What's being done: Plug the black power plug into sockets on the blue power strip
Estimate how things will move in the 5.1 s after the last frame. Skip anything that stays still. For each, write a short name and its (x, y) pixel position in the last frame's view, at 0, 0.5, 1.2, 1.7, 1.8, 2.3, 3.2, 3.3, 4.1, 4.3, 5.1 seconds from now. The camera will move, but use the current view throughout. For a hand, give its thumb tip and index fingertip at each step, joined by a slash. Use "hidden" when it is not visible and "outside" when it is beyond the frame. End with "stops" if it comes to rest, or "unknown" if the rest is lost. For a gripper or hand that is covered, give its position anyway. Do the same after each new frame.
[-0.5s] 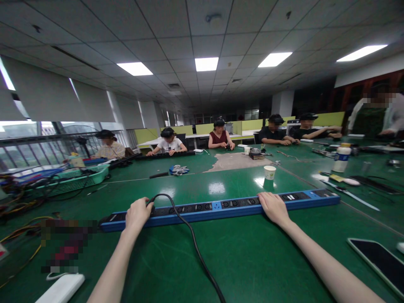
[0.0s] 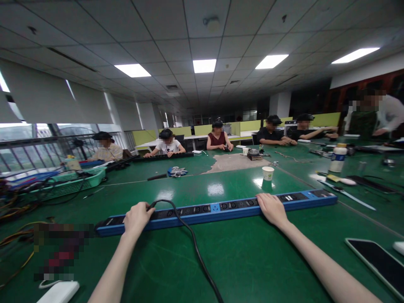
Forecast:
black power plug with cord: (150, 207) (151, 197) (155, 204) (157, 206) (158, 205) (162, 191) (183, 206) (185, 207) (185, 207) (187, 207) (206, 201)
left hand: (154, 207)/(150, 207) (155, 196)/(151, 197) (161, 203)/(156, 206) (164, 205)/(158, 208) (163, 206)/(157, 209) (165, 191)/(164, 188) (183, 208)/(185, 203) (183, 208)/(187, 204) (187, 207)/(190, 204) (186, 208)/(188, 208) (205, 201)/(204, 195)

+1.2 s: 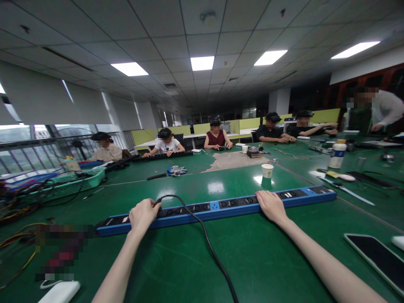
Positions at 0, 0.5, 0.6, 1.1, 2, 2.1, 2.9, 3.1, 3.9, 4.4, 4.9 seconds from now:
black power plug with cord: (155, 204) (157, 205) (158, 204) (161, 191) (183, 206) (185, 206) (185, 206) (187, 206) (205, 200) (212, 204) (215, 199)
left hand: (161, 203)/(156, 205) (163, 205)/(158, 207) (163, 205)/(157, 208) (164, 191)/(164, 187) (182, 207)/(185, 202) (183, 207)/(186, 203) (187, 206)/(189, 203) (186, 207)/(188, 207) (204, 200)/(203, 193) (217, 201)/(215, 198) unknown

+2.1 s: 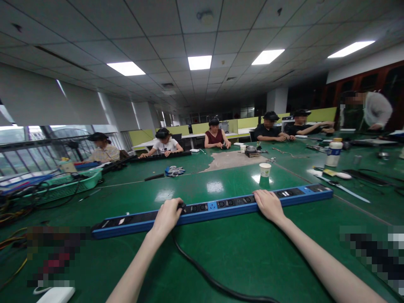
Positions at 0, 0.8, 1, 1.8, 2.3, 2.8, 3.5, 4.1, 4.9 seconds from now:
black power plug with cord: (182, 206) (182, 207) (184, 206) (202, 200) (210, 204) (212, 199) (216, 192) (235, 197) (240, 203)
left hand: (180, 208)/(183, 204) (184, 206)/(186, 203) (183, 208)/(185, 207) (201, 201)/(200, 194) (214, 201)/(212, 198) unknown

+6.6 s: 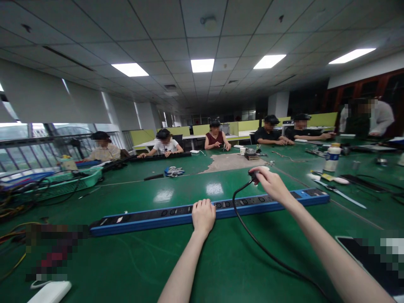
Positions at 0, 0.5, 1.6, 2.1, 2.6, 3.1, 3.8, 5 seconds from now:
black power plug with cord: (254, 175) (267, 190) (253, 190) (253, 193) (252, 193) (262, 188) hidden (269, 197)
right hand: (258, 176)/(251, 173) (264, 194)/(265, 191) (250, 190)/(250, 188) (249, 190)/(250, 190) (249, 193)/(255, 194) (260, 185)/(262, 185) unknown

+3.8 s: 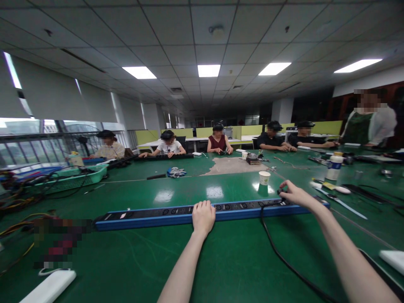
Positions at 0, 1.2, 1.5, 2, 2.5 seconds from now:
black power plug with cord: hidden (270, 202) (271, 200) (285, 199) (300, 199)

